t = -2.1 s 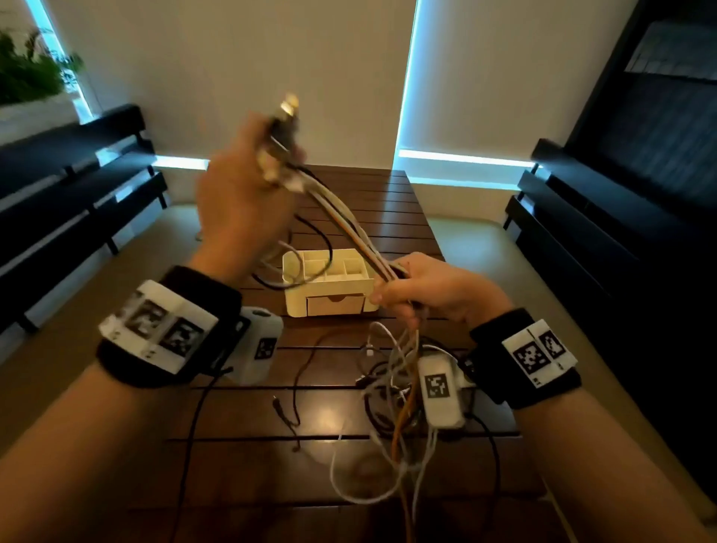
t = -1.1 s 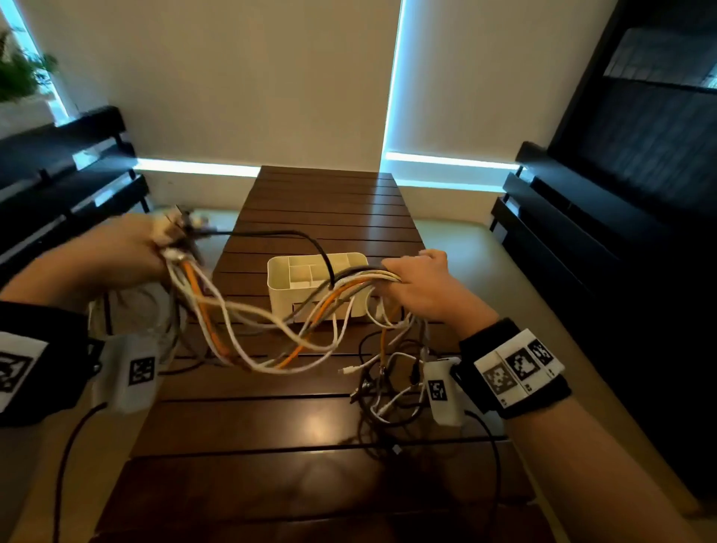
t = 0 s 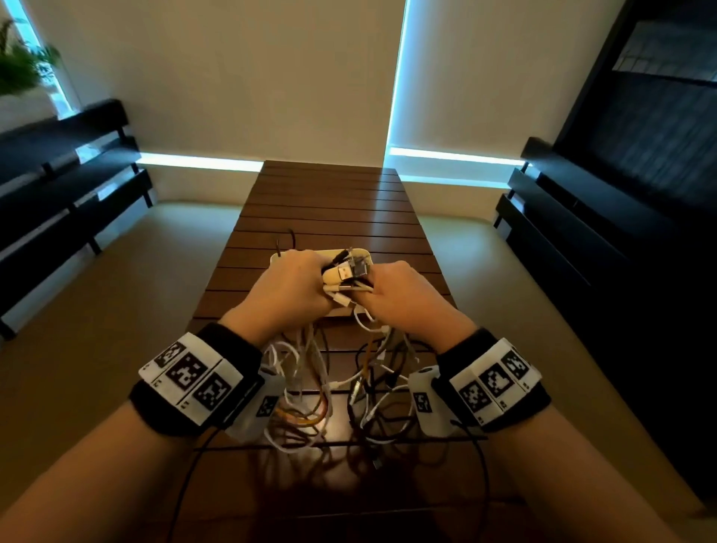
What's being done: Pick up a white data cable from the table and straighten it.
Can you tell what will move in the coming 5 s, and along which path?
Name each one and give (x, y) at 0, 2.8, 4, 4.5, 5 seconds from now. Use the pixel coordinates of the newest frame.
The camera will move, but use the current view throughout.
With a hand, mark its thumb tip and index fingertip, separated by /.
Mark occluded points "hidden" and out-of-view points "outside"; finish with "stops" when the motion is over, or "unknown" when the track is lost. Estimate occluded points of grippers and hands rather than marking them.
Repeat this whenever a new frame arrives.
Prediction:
bundle of mixed data cables: (330, 353) (202, 401) (227, 394) (238, 389) (236, 389)
white data cable: hidden (387, 353) (350, 334) (359, 366) (344, 387)
left hand: (343, 293)/(339, 294) (239, 292)/(234, 318) (337, 305)/(362, 332) (354, 312)/(360, 315) (349, 310)/(359, 303)
right hand: (343, 285)/(354, 298) (413, 298)/(396, 308) (384, 277)/(378, 278) (379, 330)/(395, 300) (338, 328)/(334, 321)

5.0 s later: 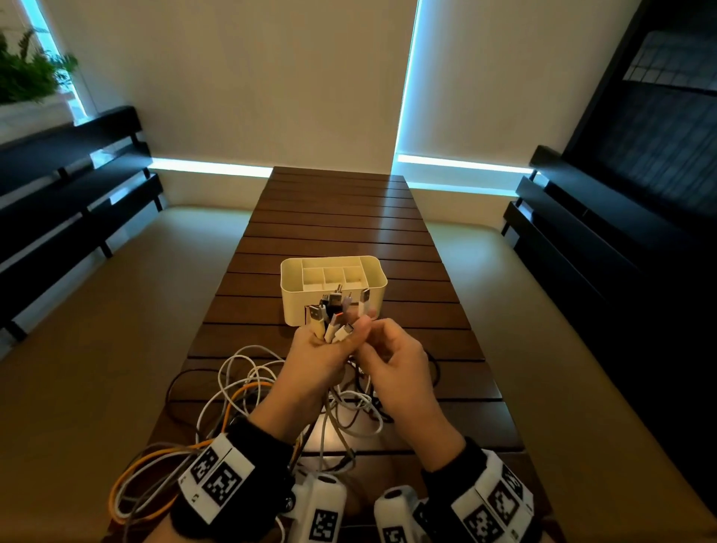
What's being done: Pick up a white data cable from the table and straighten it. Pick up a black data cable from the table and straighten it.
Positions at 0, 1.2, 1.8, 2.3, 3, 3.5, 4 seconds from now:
bundle of mixed data cables: (252, 397) (215, 379) (271, 391) (184, 422) (224, 379) (258, 381) (305, 388)
white data cable: (358, 397) (391, 337) (374, 324) (155, 276) hidden hidden hidden
black data cable: (426, 375) (426, 375) (426, 375) (426, 375) (428, 391) (429, 390) (379, 416)
left hand: (364, 319)/(374, 313) (153, 202)/(156, 251) (316, 277)/(320, 264) outside/(19, 249) (149, 212)/(176, 255) (240, 263)/(252, 292) (365, 299)/(353, 299)
right hand: (352, 338)/(348, 331) (400, 345)/(400, 359) (377, 325)/(381, 355) (402, 366)/(406, 393) (375, 388)/(366, 382) (378, 395)/(370, 391) (364, 311)/(360, 279)

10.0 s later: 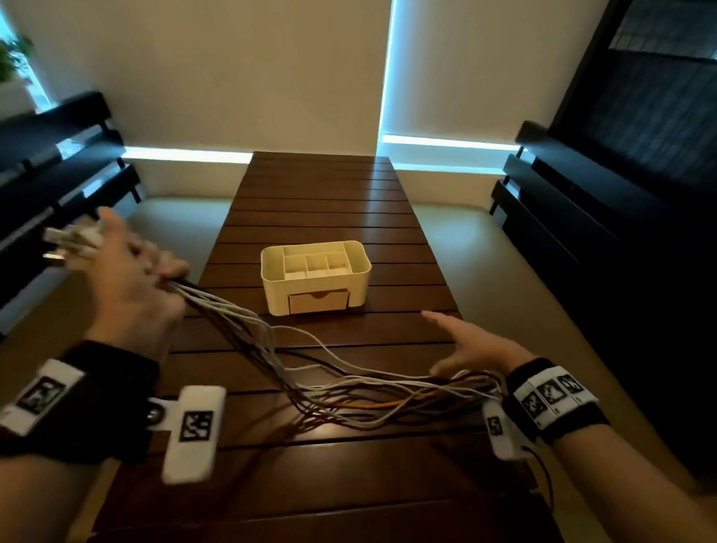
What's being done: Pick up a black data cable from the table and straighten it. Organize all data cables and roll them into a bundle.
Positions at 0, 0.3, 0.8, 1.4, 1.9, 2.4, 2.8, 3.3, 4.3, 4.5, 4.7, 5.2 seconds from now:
bundle of mixed data cables: hidden (320, 380) (373, 318) (361, 314) (355, 308) (342, 311) (350, 305) (333, 304) (330, 296) (336, 302) (348, 313) (329, 342)

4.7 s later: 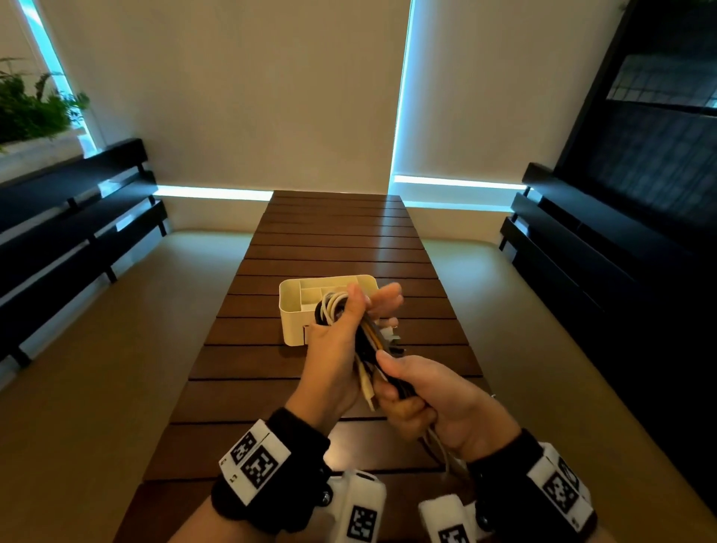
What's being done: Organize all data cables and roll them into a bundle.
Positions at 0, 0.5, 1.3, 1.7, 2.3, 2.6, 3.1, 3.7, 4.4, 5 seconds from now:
bundle of mixed data cables: (364, 341) (346, 369) (359, 396) (361, 416) (346, 379) (352, 360) (346, 355) (360, 364) (343, 348) (329, 362)
left hand: (359, 287)/(388, 294) (310, 270)/(332, 297) (377, 314)/(389, 345) (407, 357)/(408, 356) (364, 391)/(369, 375) (371, 364)/(369, 329) (375, 345)/(359, 306) (387, 340)/(369, 304) (374, 329)/(345, 297) (380, 343)/(359, 314)
right hand: (374, 345)/(390, 391) (377, 451)/(395, 453) (382, 358)/(388, 355) (354, 362)/(353, 331) (409, 415)/(392, 391) (386, 369)/(393, 368) (410, 325)/(374, 324) (394, 326)/(380, 338) (395, 356)/(374, 323) (333, 374)/(321, 352)

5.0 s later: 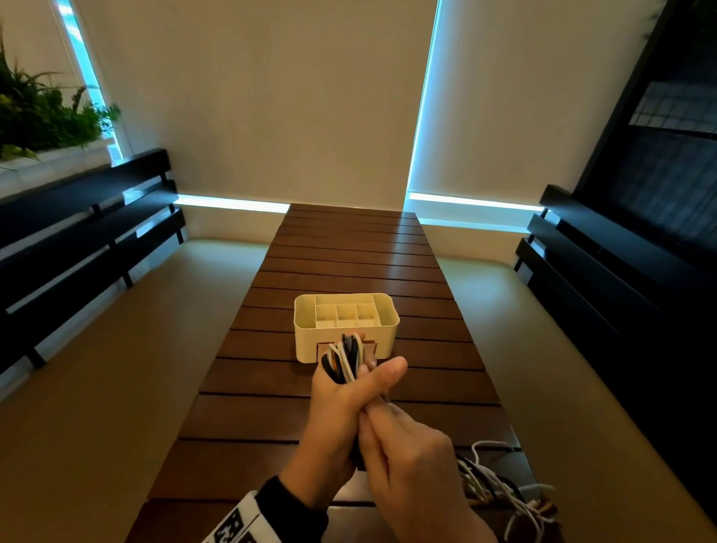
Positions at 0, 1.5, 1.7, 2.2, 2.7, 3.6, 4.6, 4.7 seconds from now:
bundle of mixed data cables: (353, 392) (395, 441) (408, 459) (406, 468) (433, 458) (472, 459) (564, 370) (571, 371)
left hand: (408, 376)/(384, 342) (430, 416)/(425, 398) (443, 441)/(442, 431) (441, 457)/(435, 453) (451, 441)/(454, 444) (503, 462)/(509, 447) (588, 356)/(588, 366) (607, 360)/(606, 370)
right hand: (358, 407)/(344, 380) (429, 413)/(437, 425) (433, 421)/(429, 408) (445, 439)/(444, 386) (428, 469)/(416, 463) (484, 446)/(497, 405) (572, 411)/(579, 387) (554, 411)/(549, 396)

